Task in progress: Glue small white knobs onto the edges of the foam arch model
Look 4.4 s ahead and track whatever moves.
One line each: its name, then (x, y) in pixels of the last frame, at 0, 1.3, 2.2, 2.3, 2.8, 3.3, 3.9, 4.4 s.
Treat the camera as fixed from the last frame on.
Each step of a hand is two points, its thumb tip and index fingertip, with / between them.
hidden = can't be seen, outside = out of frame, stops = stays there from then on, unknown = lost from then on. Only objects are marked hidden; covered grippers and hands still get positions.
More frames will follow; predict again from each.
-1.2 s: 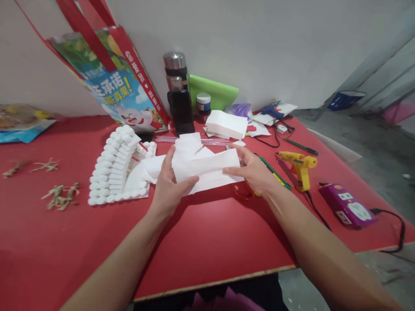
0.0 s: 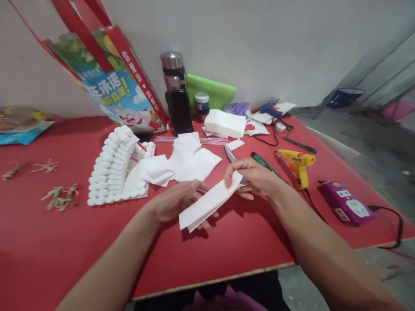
white tissue sheet: (211, 202) (200, 169) (186, 156) (191, 159) (200, 164) (199, 163) (186, 174) (191, 187)
orange-handled scissors: (232, 158) (237, 172) (238, 181) (236, 183) (231, 183) (230, 182) (235, 175) (242, 175)
left hand: (201, 183)/(211, 196) (202, 183)/(202, 184) (192, 165)/(191, 169) (195, 167)/(193, 173) (203, 172)/(199, 181) (204, 172)/(199, 182) (186, 163)/(193, 165) (207, 187)/(206, 183)
right hand: (229, 179)/(231, 185) (243, 180)/(244, 174) (234, 198)/(230, 184) (230, 200)/(230, 189) (224, 201)/(229, 191) (219, 197)/(223, 188) (220, 180)/(227, 177) (239, 171)/(246, 173)

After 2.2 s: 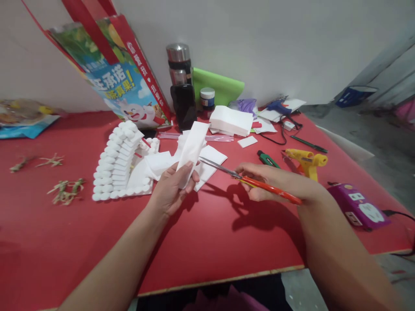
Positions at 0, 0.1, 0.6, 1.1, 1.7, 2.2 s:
white tissue sheet: (192, 153) (197, 156) (206, 161) (205, 161) (191, 172) (196, 185)
orange-handled scissors: (246, 180) (244, 183) (239, 182) (238, 181) (242, 173) (248, 173)
left hand: (198, 162)/(196, 167) (202, 164)/(198, 170) (209, 170)/(205, 179) (210, 170)/(204, 180) (192, 160)/(199, 163) (212, 185)/(212, 181)
right hand: (242, 197)/(237, 183) (237, 200)/(237, 188) (231, 200)/(236, 190) (226, 196)/(230, 187) (226, 178)/(233, 175) (245, 170)/(252, 172)

